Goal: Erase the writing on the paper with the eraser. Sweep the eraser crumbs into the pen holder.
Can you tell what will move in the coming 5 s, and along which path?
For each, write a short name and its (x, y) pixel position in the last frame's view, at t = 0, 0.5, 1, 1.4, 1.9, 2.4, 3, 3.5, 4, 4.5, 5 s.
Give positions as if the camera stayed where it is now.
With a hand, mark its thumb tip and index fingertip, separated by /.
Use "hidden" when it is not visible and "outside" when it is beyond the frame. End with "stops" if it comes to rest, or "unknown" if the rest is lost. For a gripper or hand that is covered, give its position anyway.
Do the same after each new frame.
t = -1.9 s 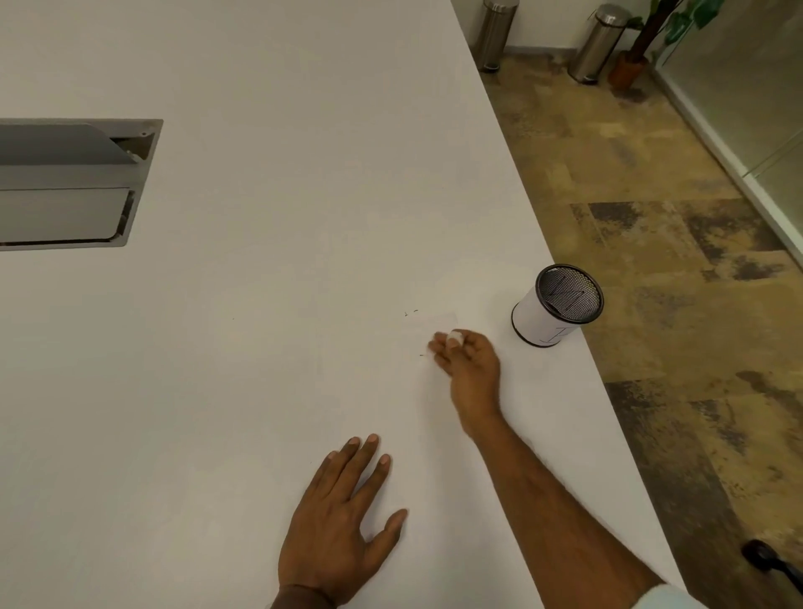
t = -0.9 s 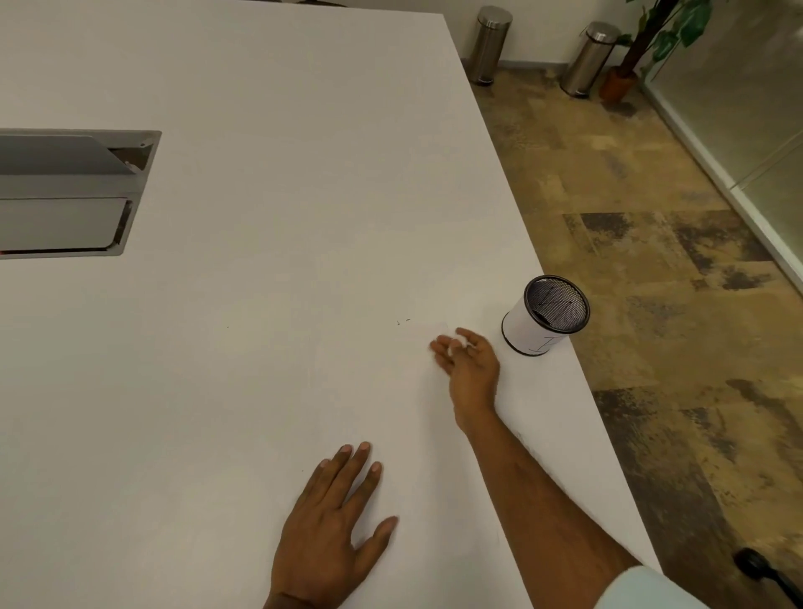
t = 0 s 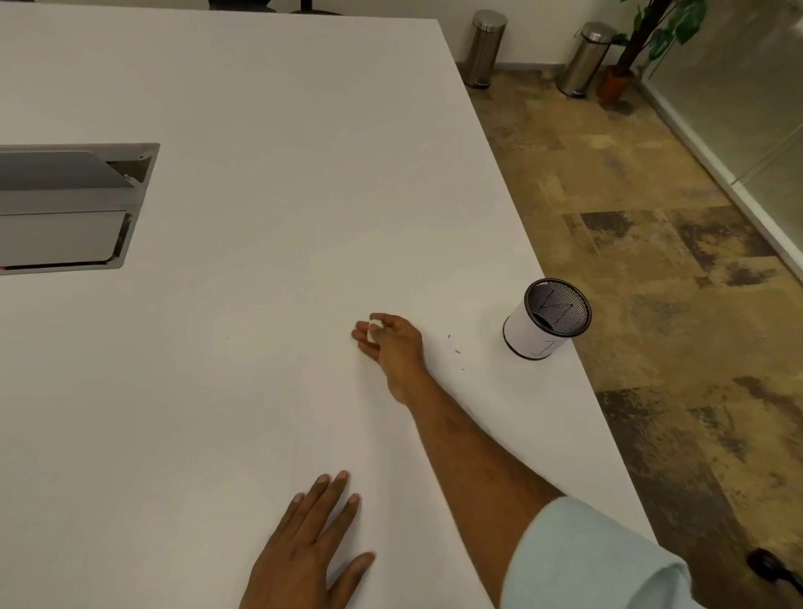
small white eraser: (375, 329) (387, 362) (459, 352) (415, 317) (489, 360) (493, 376) (439, 333) (420, 318) stops
black mesh pen holder with white label: (546, 320) (546, 320) (546, 320) (546, 320) (546, 320) (546, 320) (546, 320) (546, 320) (546, 320) (545, 317) (605, 341)
left hand: (372, 556)/(359, 496) (373, 557)/(360, 499) (371, 554)/(359, 499) (368, 558)/(352, 496) (367, 554)/(352, 495) (366, 544)/(351, 486) (352, 533)/(338, 481) (343, 534)/(329, 483) (334, 523)/(320, 475) (485, 519)/(457, 453) (558, 413)/(480, 361)
right hand: (373, 329)/(371, 317) (377, 368)/(385, 350) (458, 351)/(456, 342) (415, 316)/(412, 308) (489, 360)/(492, 349) (474, 374)/(489, 366) (426, 334)/(430, 323) (429, 319)/(431, 302) (490, 387)/(502, 383) (513, 323)/(572, 298) (577, 351)/(629, 320)

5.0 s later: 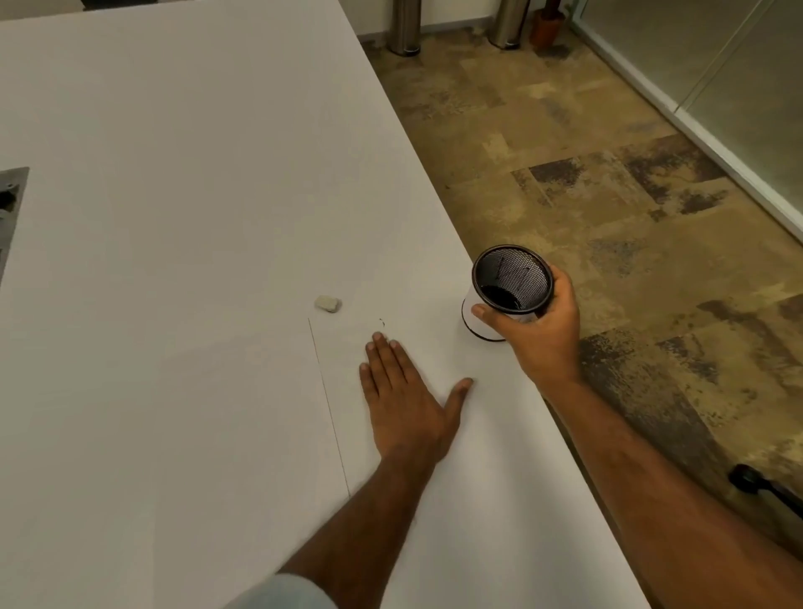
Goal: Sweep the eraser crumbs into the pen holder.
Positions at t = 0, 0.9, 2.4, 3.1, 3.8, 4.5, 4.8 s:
black mesh pen holder with white label: (507, 293) (570, 339) (538, 352) (547, 349) (542, 351) stops
left hand: (467, 377)/(388, 337) (473, 373)/(428, 316) (519, 351)/(479, 301) (579, 367)/(552, 318) (471, 363)/(403, 321) (485, 338)/(450, 296) (502, 365)/(454, 309)
right hand: (473, 308)/(526, 265) (552, 368)/(574, 311) (524, 377)/(541, 326) (527, 367)/(539, 326) (527, 376)/(546, 325) stops

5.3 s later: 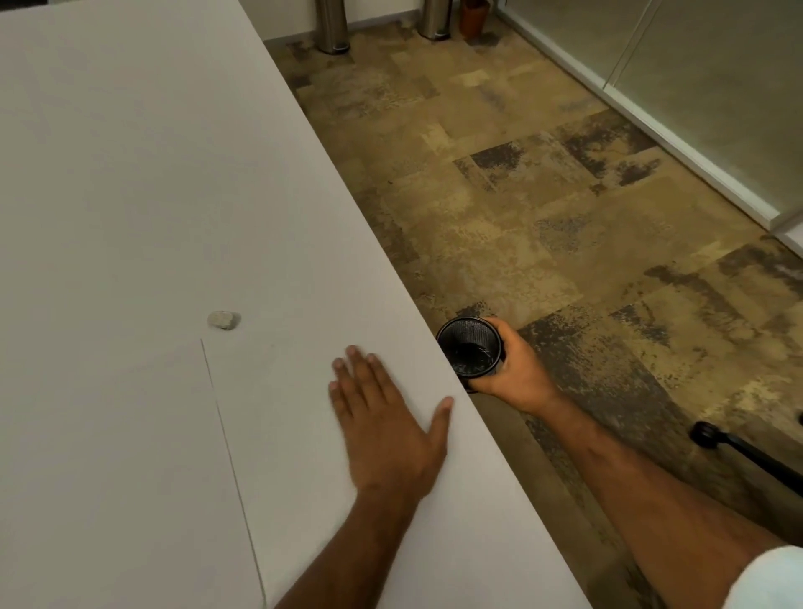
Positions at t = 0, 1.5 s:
black mesh pen holder with white label: (469, 352) (447, 317)
left hand: (443, 392)/(366, 361) (362, 406)/(368, 377)
right hand: (458, 382)/(471, 323) (428, 355)/(455, 276)

